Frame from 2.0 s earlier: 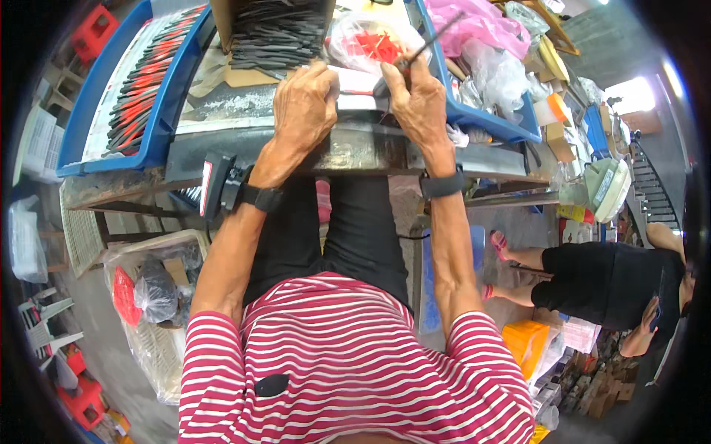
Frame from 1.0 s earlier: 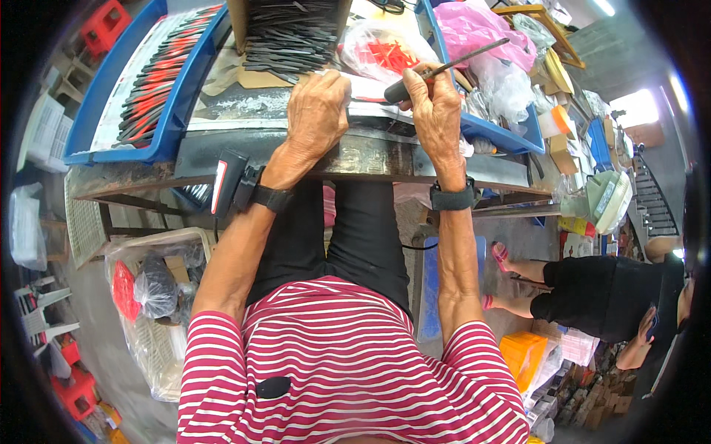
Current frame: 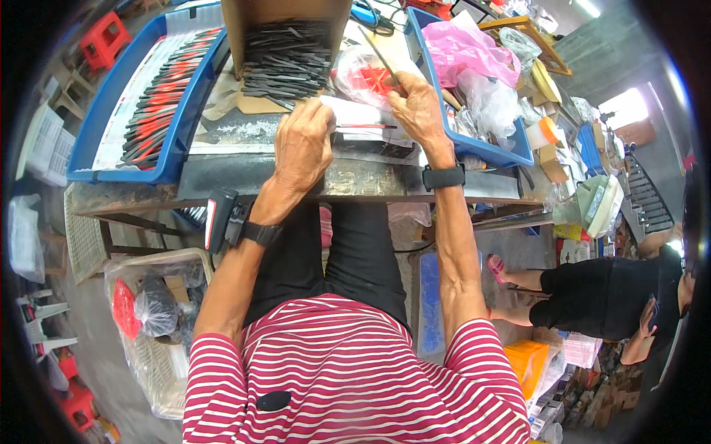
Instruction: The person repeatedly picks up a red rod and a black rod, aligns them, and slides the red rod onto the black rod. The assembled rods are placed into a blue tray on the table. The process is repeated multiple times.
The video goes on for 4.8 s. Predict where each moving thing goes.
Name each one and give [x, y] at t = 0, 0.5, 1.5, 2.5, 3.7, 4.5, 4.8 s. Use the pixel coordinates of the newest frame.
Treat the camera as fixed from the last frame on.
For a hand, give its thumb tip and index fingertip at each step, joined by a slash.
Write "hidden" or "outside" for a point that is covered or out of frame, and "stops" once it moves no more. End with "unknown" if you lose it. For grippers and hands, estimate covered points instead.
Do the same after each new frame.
black-handled screwdriver: [393, 77] [398, 75] [435, 114] [423, 144] [402, 144] [349, 191] [343, 192]
black rod with red insert: [355, 127] [237, 125] [146, 155] [140, 166] stops
black rod: hidden hidden hidden hidden [334, 153] [325, 171] [321, 175]
short red rod: hidden hidden [416, 114] [409, 138] [367, 148] [328, 169] [324, 172]
left hand: [326, 125]/[327, 122] [213, 135]/[211, 131] [123, 152]/[124, 149] [264, 95]/[271, 91] [308, 154]/[324, 130] [331, 181]/[343, 133] [335, 185]/[339, 137]
right hand: [394, 92]/[390, 84] [397, 91]/[397, 85] [428, 97]/[426, 97] [408, 131]/[406, 126] [367, 170]/[370, 144] [368, 187]/[339, 169] [363, 189]/[334, 171]

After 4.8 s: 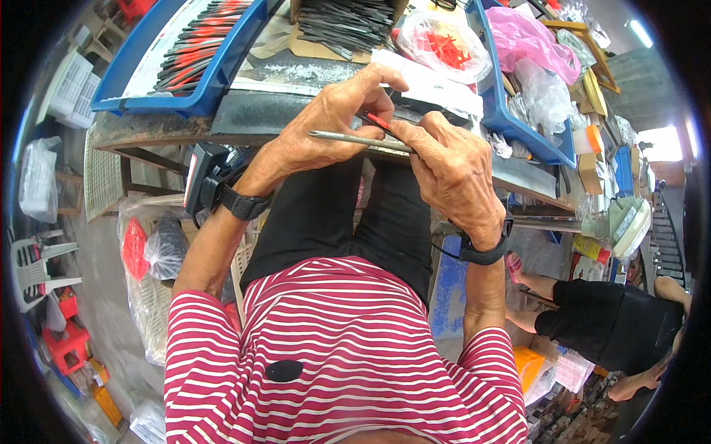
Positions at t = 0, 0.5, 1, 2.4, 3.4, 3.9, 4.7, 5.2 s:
black-handled screwdriver: [398, 147] [397, 149] [400, 154] [467, 70] [451, 41] [498, 70] [534, 78] [507, 85]
black rod: [377, 124] [378, 128] [381, 128] [418, 84] [404, 82] [415, 84] stops
short red rod: [380, 122] [380, 126] [384, 127] [427, 85] stops
left hand: [389, 138]/[402, 88] [397, 142]/[402, 91] [389, 138]/[406, 92] [391, 75]/[393, 72] stops
right hand: [418, 148]/[393, 122] [415, 148]/[393, 125] [420, 153]/[396, 128] [451, 78]/[453, 62] [422, 47]/[434, 50] [464, 62]/[471, 61] [492, 62]/[498, 68] [480, 75]/[484, 80]

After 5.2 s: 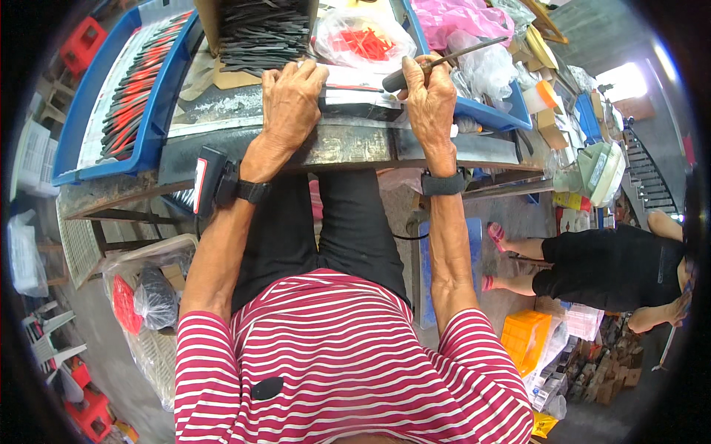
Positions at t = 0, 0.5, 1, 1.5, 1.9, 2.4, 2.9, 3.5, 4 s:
black-handled screwdriver: [435, 63] [398, 30] [361, 36] [382, 25] [430, 54] [434, 74] [411, 86] [442, 95] [443, 97]
black rod: [342, 88] [339, 83] [245, 95] [109, 150] [117, 155] [115, 155] [115, 155] [115, 155] hidden
short red rod: [347, 88] [344, 83] [250, 94] [111, 148] [120, 153] [117, 153] [117, 153] [117, 153] hidden
short red rod: hidden hidden hidden hidden [397, 63] [392, 83] [395, 92] [409, 83] [410, 83]
left hand: [312, 84]/[319, 79] [306, 86]/[314, 79] [216, 113]/[222, 100] [99, 143]/[100, 136] [93, 153]/[101, 142] [98, 141]/[104, 132] [230, 73]/[236, 65] [240, 75]/[245, 60] [223, 76]/[234, 67]
right hand: [404, 60]/[411, 64] [391, 41]/[391, 36] [363, 49]/[366, 38] [382, 44]/[385, 12] [403, 53]/[412, 40] [410, 83]/[414, 84] [411, 101]/[414, 97] [423, 97]/[424, 95] [422, 96]/[423, 93]

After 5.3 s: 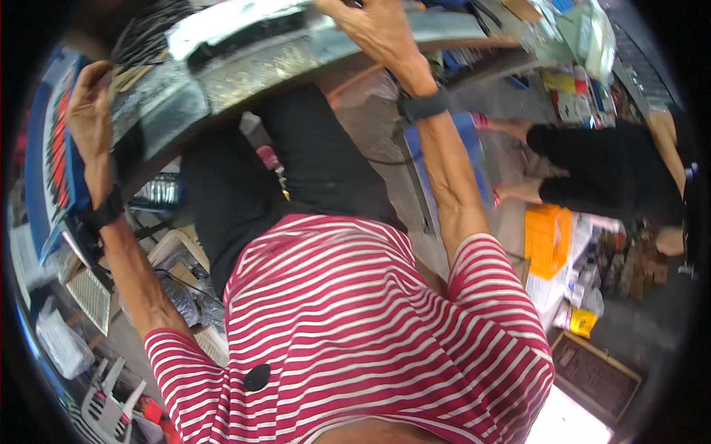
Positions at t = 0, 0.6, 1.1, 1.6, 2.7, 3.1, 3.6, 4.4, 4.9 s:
black-handled screwdriver: [355, 3] outside [281, 62] [283, 64] outside outside outside outside outside
black rod: hidden [222, 49] [204, 62] [208, 61] [234, 15] [241, 18] [224, 27] [236, 21] [234, 21]
short red rod: hidden [262, 6] [202, 55] [209, 56] [243, 11] [250, 14] [228, 24] [241, 19] [238, 20]
left hand: [107, 77]/[108, 63] [178, 75]/[183, 63] [203, 69]/[194, 34] [197, 67]/[199, 40] [203, 26]/[201, 25] [208, 33]/[207, 29] [208, 31]/[205, 29] [207, 31]/[204, 31] [204, 35]/[203, 32]
right hand: [318, 1]/outside [283, 16]/[283, 5] [258, 53]/[216, 44] [265, 55]/[225, 45] [273, 3]/outside outside outside outside outside

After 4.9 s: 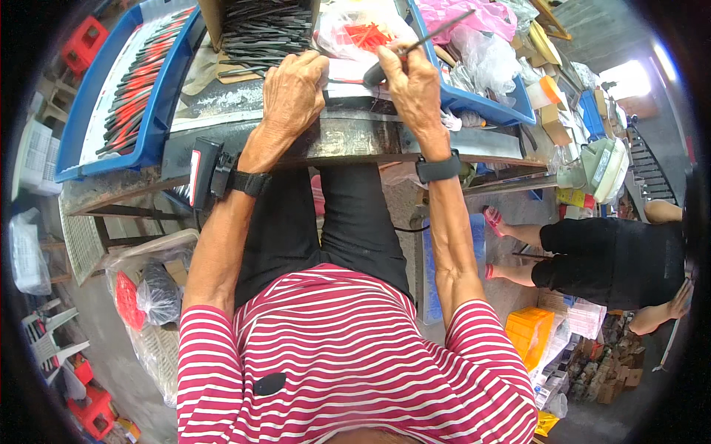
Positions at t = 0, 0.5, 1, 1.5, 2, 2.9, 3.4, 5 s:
black-handled screwdriver: [409, 50] [430, 56] [456, 87] [453, 94] [439, 94] [437, 102] [437, 104] [433, 116]
black rod: [347, 81] [347, 82] [347, 81] [274, 62] [119, 119] [128, 135] hidden hidden
short red rod: [350, 81] [351, 82] [352, 81] [278, 61] [121, 118] [130, 133] hidden hidden
left hand: [317, 78]/[318, 76] [317, 79]/[319, 76] [315, 79]/[317, 73] [241, 71]/[239, 70] [97, 137]/[97, 135] [99, 131]/[104, 121] [125, 125]/[135, 112] outside
right hand: [379, 49]/[388, 54] [401, 56]/[406, 60] [433, 77]/[431, 80] [433, 86]/[429, 84] [421, 85]/[418, 86] [420, 97]/[416, 93] [416, 100]/[413, 97] [410, 111]/[406, 112]

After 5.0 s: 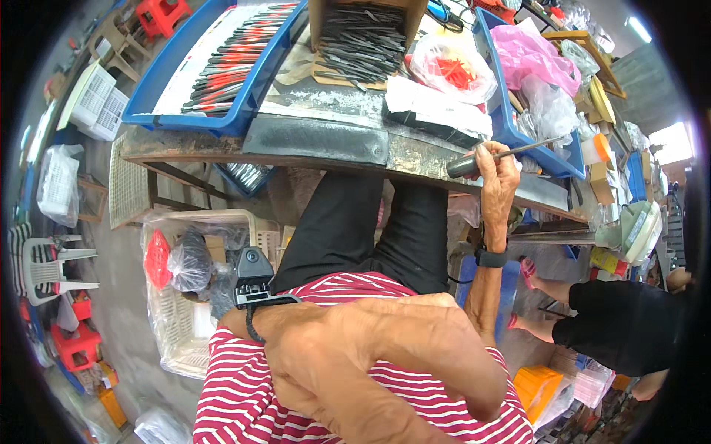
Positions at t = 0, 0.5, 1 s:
left hand: outside outside/[458, 438] outside/[415, 443]

